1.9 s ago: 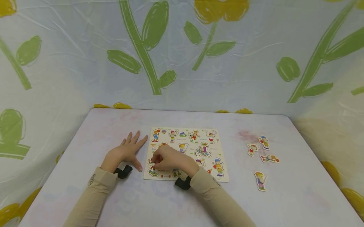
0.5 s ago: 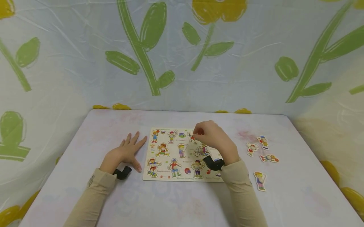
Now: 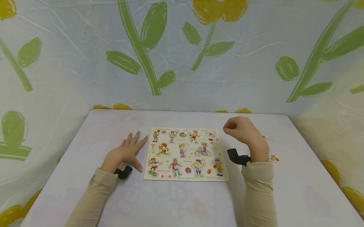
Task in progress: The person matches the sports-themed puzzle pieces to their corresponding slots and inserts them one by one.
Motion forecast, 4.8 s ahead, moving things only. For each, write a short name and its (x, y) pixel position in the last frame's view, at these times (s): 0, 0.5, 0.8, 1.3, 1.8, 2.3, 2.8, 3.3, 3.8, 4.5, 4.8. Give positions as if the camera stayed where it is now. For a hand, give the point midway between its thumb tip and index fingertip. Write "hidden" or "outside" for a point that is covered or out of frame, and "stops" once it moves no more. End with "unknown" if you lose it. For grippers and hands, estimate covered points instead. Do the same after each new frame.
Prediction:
puzzle piece of girl in red skirt: (252, 149) (252, 149) (252, 149) (251, 149) (251, 149) (248, 147) (242, 143) (235, 139) (228, 135) (216, 134) (212, 135)
right hand: (231, 131) (251, 136) (258, 143) (257, 150) (258, 149) (256, 147) (248, 143) (242, 140) (234, 137) (222, 135) (219, 137)

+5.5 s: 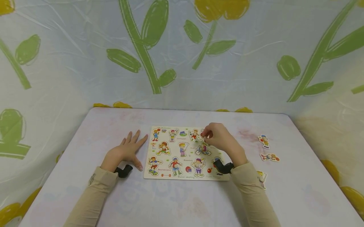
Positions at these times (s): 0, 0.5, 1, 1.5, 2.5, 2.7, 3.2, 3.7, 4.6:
puzzle piece of girl in red skirt: (204, 137) (197, 136) (192, 137) (188, 137) (185, 138) (186, 138) (188, 139) (201, 135) (211, 134)
right hand: (210, 139) (203, 139) (198, 140) (194, 139) (192, 137) (193, 137) (195, 138) (207, 135) (217, 135)

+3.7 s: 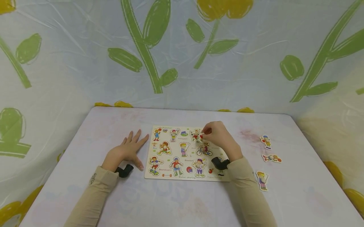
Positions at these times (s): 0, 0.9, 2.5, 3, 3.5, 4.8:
puzzle piece of girl in red skirt: (202, 136) (212, 135) stops
puzzle piece of boxer in blue helmet: (266, 142) (266, 142) (266, 142) (265, 141) (265, 141) (260, 134)
right hand: (209, 135) (218, 135) (244, 130) (265, 134) (274, 141) (266, 133)

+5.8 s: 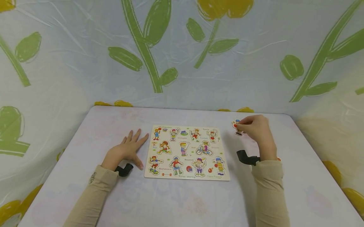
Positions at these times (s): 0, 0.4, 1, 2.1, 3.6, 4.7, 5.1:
puzzle piece of boxer in blue helmet: (237, 127) (230, 129) (226, 136) (219, 166) stops
right hand: (244, 126) (237, 129) (232, 136) (226, 165) (246, 157) (277, 157) (275, 158)

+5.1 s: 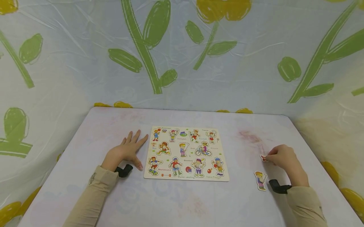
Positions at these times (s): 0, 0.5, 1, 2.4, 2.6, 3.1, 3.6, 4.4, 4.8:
puzzle piece of basketball player: (269, 158) (263, 155) (249, 151) (217, 138) (213, 138) (204, 137) (196, 136) (180, 134) (176, 135)
right hand: (273, 158) (268, 156) (254, 151) (223, 138) (219, 138) (209, 136) (201, 137) (185, 136) (181, 138)

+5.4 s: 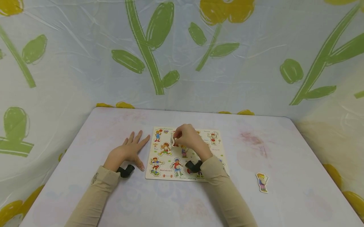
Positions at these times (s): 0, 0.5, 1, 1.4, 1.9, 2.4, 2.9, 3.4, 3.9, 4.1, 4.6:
puzzle piece of basketball player: (175, 139) (171, 138) (165, 135) (159, 135) stops
right hand: (181, 141) (176, 139) (170, 136) (166, 135) (163, 136) (163, 135) (165, 136) (177, 138) (195, 141) (202, 141) (229, 145)

